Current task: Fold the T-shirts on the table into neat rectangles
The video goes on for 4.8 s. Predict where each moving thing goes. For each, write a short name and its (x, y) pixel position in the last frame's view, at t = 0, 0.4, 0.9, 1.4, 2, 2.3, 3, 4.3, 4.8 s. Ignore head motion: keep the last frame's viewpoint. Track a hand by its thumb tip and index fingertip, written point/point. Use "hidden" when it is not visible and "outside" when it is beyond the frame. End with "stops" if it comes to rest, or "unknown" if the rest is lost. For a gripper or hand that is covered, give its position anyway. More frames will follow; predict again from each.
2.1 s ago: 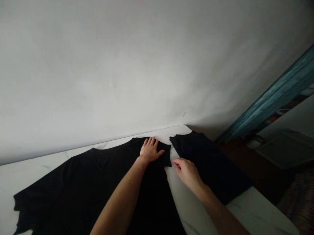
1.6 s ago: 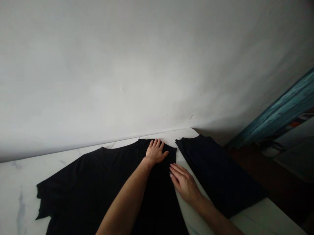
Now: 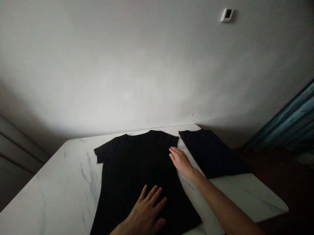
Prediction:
black T-shirt: (141, 175) (141, 175) (141, 175) (141, 175) (141, 175) (141, 175) (141, 175) (152, 165) (153, 167)
left hand: (160, 220)/(169, 196) (143, 193)/(148, 177) outside/(117, 222) (111, 230)/(114, 206) (144, 142)/(143, 137) (145, 141)/(144, 135) (156, 133)/(156, 130) unknown
right hand: (171, 155)/(168, 149) (176, 187)/(176, 170) (188, 219)/(185, 196) (189, 193)/(186, 175) (158, 137)/(159, 133) (159, 140)/(162, 134) (159, 140)/(162, 134) (92, 153)/(99, 149) (100, 144)/(101, 144)

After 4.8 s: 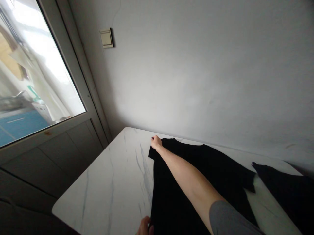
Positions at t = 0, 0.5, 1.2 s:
black T-shirt: (196, 186) (207, 201) (210, 206)
right hand: (152, 139)/(152, 138) (192, 146)/(192, 148) (190, 153)/(193, 149)

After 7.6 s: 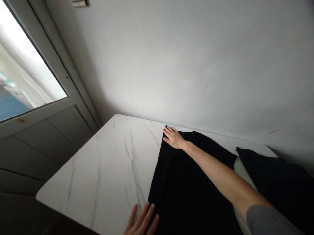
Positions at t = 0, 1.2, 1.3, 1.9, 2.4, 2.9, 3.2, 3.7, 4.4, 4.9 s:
black T-shirt: (194, 181) (198, 197) (198, 197) (197, 196) (198, 197) (196, 196) (196, 194) (185, 180) (186, 169) (185, 167)
right hand: (163, 139)/(161, 131) (172, 174)/(171, 176) (173, 174)/(170, 175) (162, 197)/(154, 186) (159, 219)/(151, 197) outside/(148, 208) outside/(155, 214) (229, 153)/(231, 151) (228, 152)/(230, 153) (228, 145)/(228, 144)

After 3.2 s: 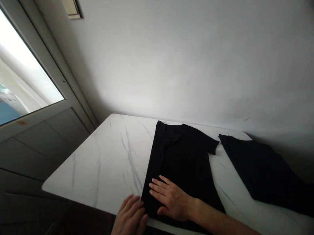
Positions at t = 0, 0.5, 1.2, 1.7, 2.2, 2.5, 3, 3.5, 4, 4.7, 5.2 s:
black T-shirt: (182, 171) (177, 167) (177, 158) (176, 156) (174, 157) (172, 166) (171, 165) (168, 167) stops
left hand: (144, 213)/(148, 210) (166, 157)/(170, 150) (159, 121)/(156, 123) (168, 128)/(169, 124) unknown
right hand: (158, 211)/(149, 190) (212, 139)/(214, 138) (211, 139)/(213, 141) (211, 133)/(211, 133) (187, 122)/(186, 119) (211, 192)/(213, 185) (218, 207)/(215, 208) (216, 225)/(204, 206) (215, 226)/(199, 211) (213, 229)/(200, 209) (208, 226)/(201, 212)

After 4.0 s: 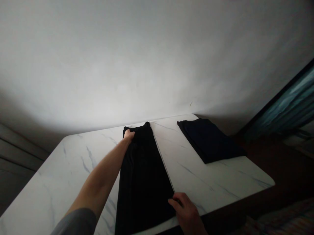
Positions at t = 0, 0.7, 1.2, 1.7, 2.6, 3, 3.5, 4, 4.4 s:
black T-shirt: (142, 172) (142, 172) (142, 171) (143, 169) (144, 169) (145, 169) (145, 169) (147, 159) (148, 156)
left hand: (136, 130)/(134, 130) (149, 160)/(147, 157) (153, 157)/(148, 158) (163, 179)/(156, 176) (154, 225)/(154, 223) (131, 221)/(133, 195) (127, 214)/(136, 191) (142, 131)/(142, 128) (138, 131)/(138, 127)
right hand: (183, 206)/(170, 201) (184, 209)/(172, 198) (180, 209)/(172, 201) (182, 213)/(174, 207) (188, 221)/(177, 212) (162, 202)/(158, 179) (163, 203)/(157, 178) (152, 124)/(151, 124) (147, 125)/(146, 125)

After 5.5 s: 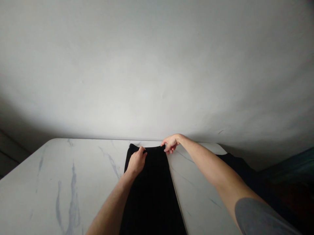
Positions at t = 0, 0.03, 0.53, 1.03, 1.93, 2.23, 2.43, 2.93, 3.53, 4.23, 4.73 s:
black T-shirt: (151, 190) (151, 190) (152, 190) (151, 190) (152, 190) (150, 190) (150, 190) (150, 191) (150, 192) (150, 201) (150, 201)
left hand: (145, 153)/(146, 151) (145, 153)/(146, 151) (145, 154)/(146, 152) (143, 150)/(144, 149) (151, 158)/(153, 152) (172, 177)/(168, 164) (173, 178)/(171, 165) (180, 186)/(182, 175) (140, 154)/(140, 154) (159, 169)/(158, 158) (138, 151)/(138, 145)
right hand: (163, 154)/(161, 150) (163, 155)/(161, 150) (164, 155)/(167, 152) (161, 151)/(165, 148) (159, 144)/(164, 145) (159, 144)/(165, 147) (160, 143)/(162, 146) (164, 143)/(164, 142) (167, 153)/(170, 158) (161, 155)/(158, 148) (158, 160)/(156, 151)

